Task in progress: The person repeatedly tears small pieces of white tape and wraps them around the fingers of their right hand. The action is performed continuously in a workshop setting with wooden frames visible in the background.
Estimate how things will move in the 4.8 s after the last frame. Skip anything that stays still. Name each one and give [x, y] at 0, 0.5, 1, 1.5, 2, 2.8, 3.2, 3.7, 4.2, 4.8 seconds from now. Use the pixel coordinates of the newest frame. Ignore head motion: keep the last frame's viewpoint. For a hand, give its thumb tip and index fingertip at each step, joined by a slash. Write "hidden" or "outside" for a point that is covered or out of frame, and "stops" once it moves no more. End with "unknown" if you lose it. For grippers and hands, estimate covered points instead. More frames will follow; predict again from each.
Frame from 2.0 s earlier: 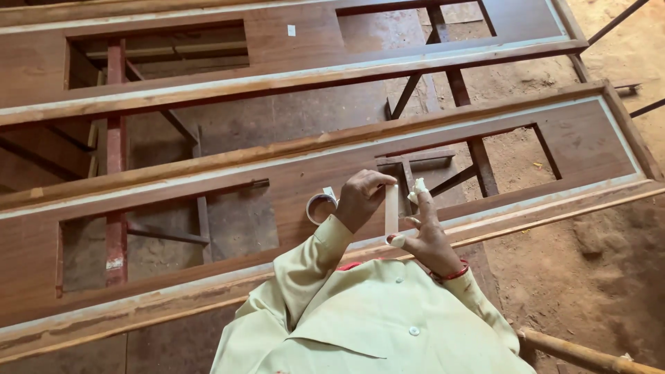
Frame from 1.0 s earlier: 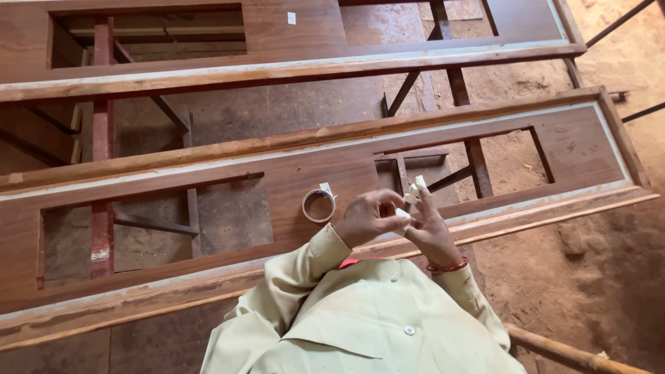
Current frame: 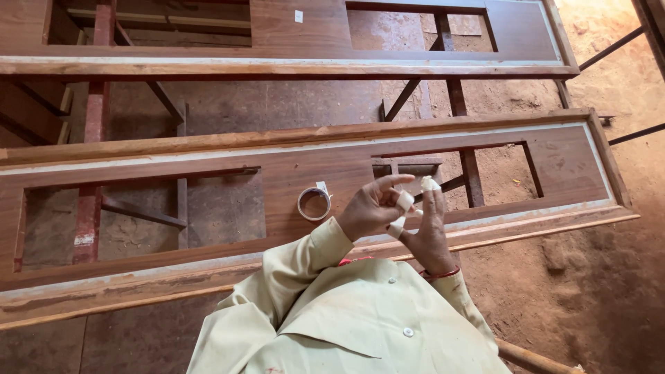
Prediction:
strip of white tape: [399, 217] [418, 220] [414, 229] [404, 234] [433, 228] [444, 232] [449, 235] [442, 233] [444, 235] [450, 220]
left hand: [403, 211]/[412, 178] [414, 233]/[424, 204] [405, 216]/[414, 188] [409, 220]/[416, 184] [426, 236]/[440, 224] [434, 230]/[439, 200] [441, 229]/[456, 216] [437, 231]/[455, 226] [448, 235]/[463, 226] [449, 205]/[469, 204]
right hand: [389, 229]/[427, 182] [422, 217]/[470, 175] [411, 232]/[485, 184] [399, 232]/[452, 186] [431, 218]/[497, 181] [443, 223]/[504, 197] [447, 226]/[482, 194] [450, 224]/[453, 190] [443, 230]/[455, 190] [451, 214]/[461, 195]

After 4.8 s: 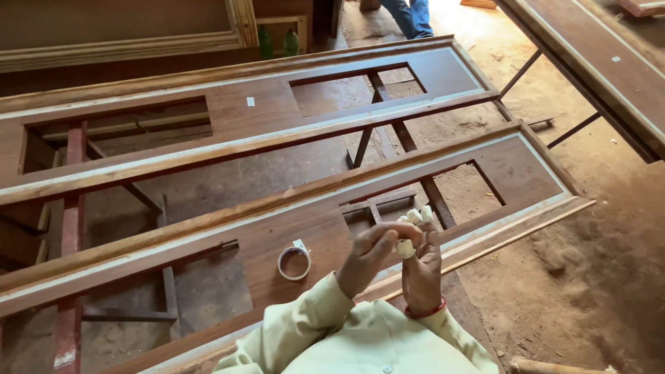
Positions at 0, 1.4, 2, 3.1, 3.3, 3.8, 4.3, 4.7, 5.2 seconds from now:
strip of white tape: [405, 248] hidden [380, 258] [397, 271] [399, 268] [398, 270] [418, 256] [406, 274] [401, 270]
roll of white masking tape: [294, 263] [294, 263] [294, 263] [297, 249] [296, 242] [297, 237] [289, 234] stops
left hand: [396, 236]/[413, 231] [378, 218]/[395, 225] [364, 223]/[376, 224] [300, 263]/[303, 264] [300, 254]/[304, 253] [300, 253]/[303, 248] [378, 238]/[384, 228] [382, 237]/[388, 222] [374, 230]/[379, 223]
right hand: [407, 242]/[412, 223] [376, 254]/[389, 219] [380, 255]/[380, 234] [397, 270]/[397, 242] [398, 269]/[399, 239] [397, 267]/[396, 242] [416, 252]/[401, 232] [409, 266]/[402, 231] [406, 262]/[381, 236]

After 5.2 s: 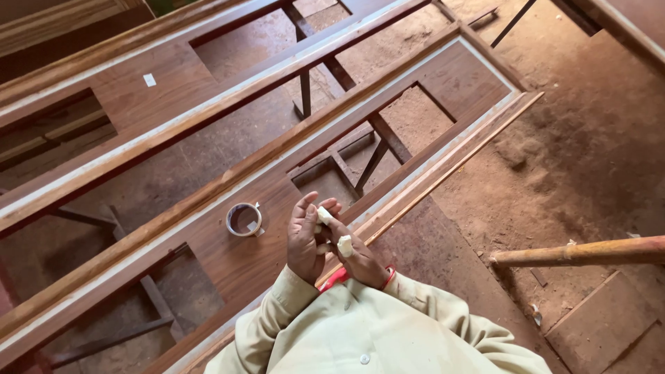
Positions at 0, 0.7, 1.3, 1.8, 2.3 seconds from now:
strip of white tape: [346, 246] [354, 227] [345, 236] [311, 254] hidden
left hand: [310, 209]/[315, 198] [316, 219]/[337, 214] [322, 231]/[323, 217] [293, 244]/[289, 235] [230, 366]/outside
right hand: [346, 240]/[320, 212] [355, 228]/[330, 222] [342, 236]/[334, 225] [308, 258]/[302, 256] [299, 251]/[293, 243]

